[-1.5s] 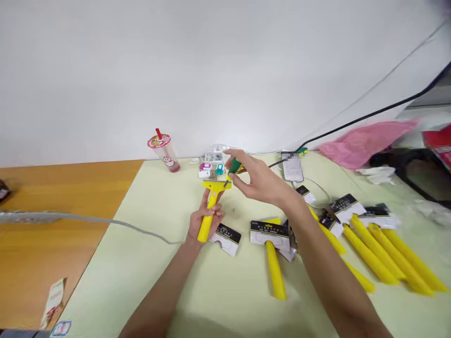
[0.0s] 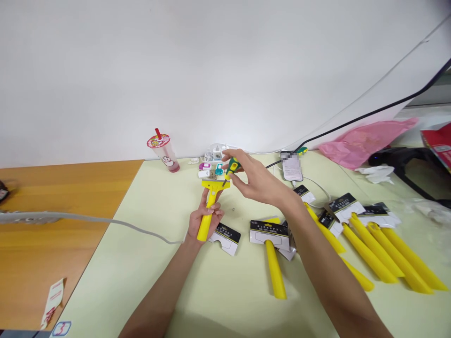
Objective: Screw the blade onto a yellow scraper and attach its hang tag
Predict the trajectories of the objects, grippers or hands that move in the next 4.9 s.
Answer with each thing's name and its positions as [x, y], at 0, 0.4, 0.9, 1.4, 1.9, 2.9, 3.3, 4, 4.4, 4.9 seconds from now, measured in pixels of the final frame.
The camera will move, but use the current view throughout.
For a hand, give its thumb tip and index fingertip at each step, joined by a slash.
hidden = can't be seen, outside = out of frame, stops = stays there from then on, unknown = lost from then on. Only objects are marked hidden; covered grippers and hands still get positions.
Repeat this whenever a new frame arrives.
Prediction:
green and yellow screwdriver: [230, 170] [231, 169] [231, 171] [232, 170] [231, 172] [232, 177] [234, 175] [235, 189] [237, 186] [241, 161]
small metal screw: hidden hidden hidden hidden hidden [236, 207] [236, 207] [236, 207] [236, 204] [221, 181]
right hand: [232, 175]/[219, 155] [231, 175]/[219, 157] [225, 178]/[222, 165] [232, 176]/[220, 158] [232, 178]/[223, 167] [227, 184]/[231, 176] [229, 183]/[231, 172] [233, 199]/[233, 192] [236, 193]/[235, 187] [233, 161]/[241, 152]

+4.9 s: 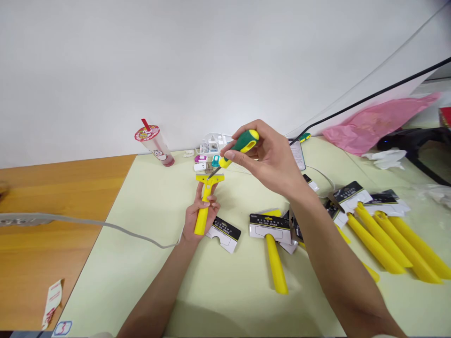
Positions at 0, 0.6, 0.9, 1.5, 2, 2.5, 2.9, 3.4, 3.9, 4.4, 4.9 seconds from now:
green and yellow screwdriver: [234, 152] [237, 145] [229, 152] [221, 160] [221, 160] [221, 160] [220, 161] [222, 160] [223, 167] stops
small metal screw: [209, 178] [205, 169] [205, 173] [205, 179] [205, 180] [206, 180] [205, 180] [207, 181] hidden hidden hidden
left hand: [211, 205]/[202, 179] [212, 207]/[205, 180] [212, 208]/[206, 180] [212, 208]/[207, 182] [213, 209]/[208, 182] [214, 209]/[209, 182] [215, 209]/[210, 183] [215, 208]/[210, 182] [210, 195]/[206, 182] [212, 197]/[208, 183] [213, 198]/[209, 183]
right hand: [225, 153]/[234, 142] [232, 143]/[242, 131] [221, 150]/[230, 143] [214, 161]/[220, 152] [213, 163]/[218, 154] [214, 164]/[217, 154] [211, 164]/[217, 156] [213, 163]/[219, 154] [214, 168]/[219, 155] [213, 171]/[216, 159] [210, 172]/[216, 160]

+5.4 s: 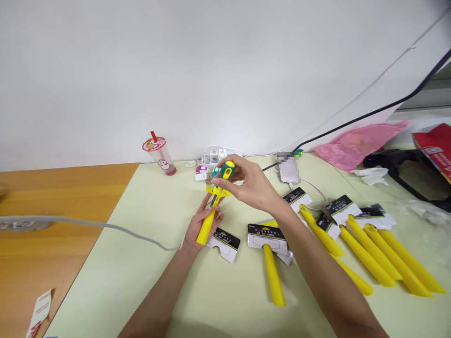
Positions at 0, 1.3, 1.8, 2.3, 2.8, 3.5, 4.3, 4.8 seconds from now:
green and yellow screwdriver: [223, 179] [222, 181] [221, 184] [220, 188] [219, 189] [218, 192] [232, 174] [239, 161]
small metal screw: hidden hidden hidden hidden hidden hidden [212, 199] [214, 185]
right hand: [214, 180]/[217, 170] [213, 182]/[217, 174] [213, 186]/[218, 180] [214, 190]/[219, 185] [213, 192]/[217, 187] [211, 197]/[213, 190] [224, 177]/[229, 168] [231, 162]/[239, 149]

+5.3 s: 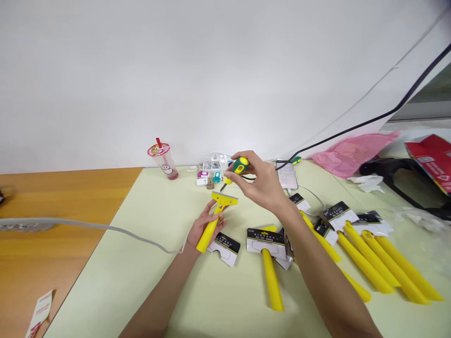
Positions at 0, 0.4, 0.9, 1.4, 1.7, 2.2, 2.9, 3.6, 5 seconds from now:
green and yellow screwdriver: [235, 172] [234, 173] [232, 174] [230, 176] [228, 178] stops
right hand: [226, 174]/[231, 160] [224, 175]/[229, 162] [223, 177]/[227, 164] [221, 179]/[224, 166] [219, 180]/[222, 167] stops

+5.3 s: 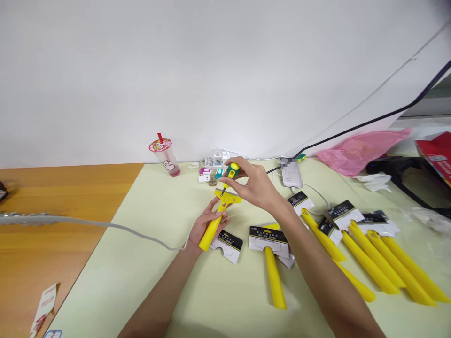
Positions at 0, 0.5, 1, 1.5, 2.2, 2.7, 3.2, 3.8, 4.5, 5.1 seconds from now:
yellow scraper: [218, 214] [217, 214] [216, 215] [218, 216] [218, 215] [224, 207] stops
green and yellow screwdriver: [230, 176] [228, 177] [221, 185] [222, 185] [231, 180] [232, 173] [235, 172] stops
small metal screw: [222, 193] [218, 195] [208, 200] [212, 200] hidden hidden hidden hidden hidden hidden
left hand: [222, 214]/[219, 197] [222, 213]/[219, 197] [219, 213]/[219, 195] [220, 213]/[220, 195] [223, 214]/[220, 193] [228, 205]/[226, 188] stops
right hand: [221, 178]/[225, 167] [219, 181]/[222, 169] [216, 188]/[219, 174] [215, 189]/[217, 176] [220, 188]/[225, 179] [233, 178]/[219, 161] [238, 177]/[224, 162] [234, 179]/[225, 167] stops

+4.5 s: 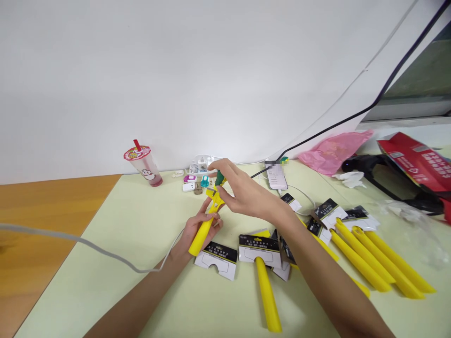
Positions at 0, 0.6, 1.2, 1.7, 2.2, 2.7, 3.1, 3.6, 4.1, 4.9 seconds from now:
yellow scraper: [209, 218] [208, 217] [209, 218] [207, 218] [209, 220] [210, 219] [211, 219] [210, 218] [191, 205] [198, 209]
green and yellow screwdriver: [219, 179] [218, 180] [220, 182] [221, 182] [217, 184] [215, 184] [217, 183] [213, 184] [271, 238] [266, 245]
small metal screw: hidden hidden hidden hidden hidden hidden hidden hidden [192, 178] [201, 184]
left hand: [213, 216]/[211, 195] [213, 217]/[210, 197] [214, 217]/[212, 197] [213, 216]/[209, 198] [214, 216]/[210, 199] [215, 216]/[211, 199] [215, 217]/[213, 196] [214, 215]/[210, 197] [193, 210]/[192, 175] [199, 215]/[198, 188]
right hand: [220, 186]/[206, 173] [219, 186]/[206, 174] [216, 187]/[211, 179] [220, 187]/[208, 177] [215, 188]/[209, 183] [217, 190]/[205, 183] [209, 192]/[208, 180] [209, 190]/[202, 177] [263, 222]/[265, 211] [264, 228]/[254, 217]

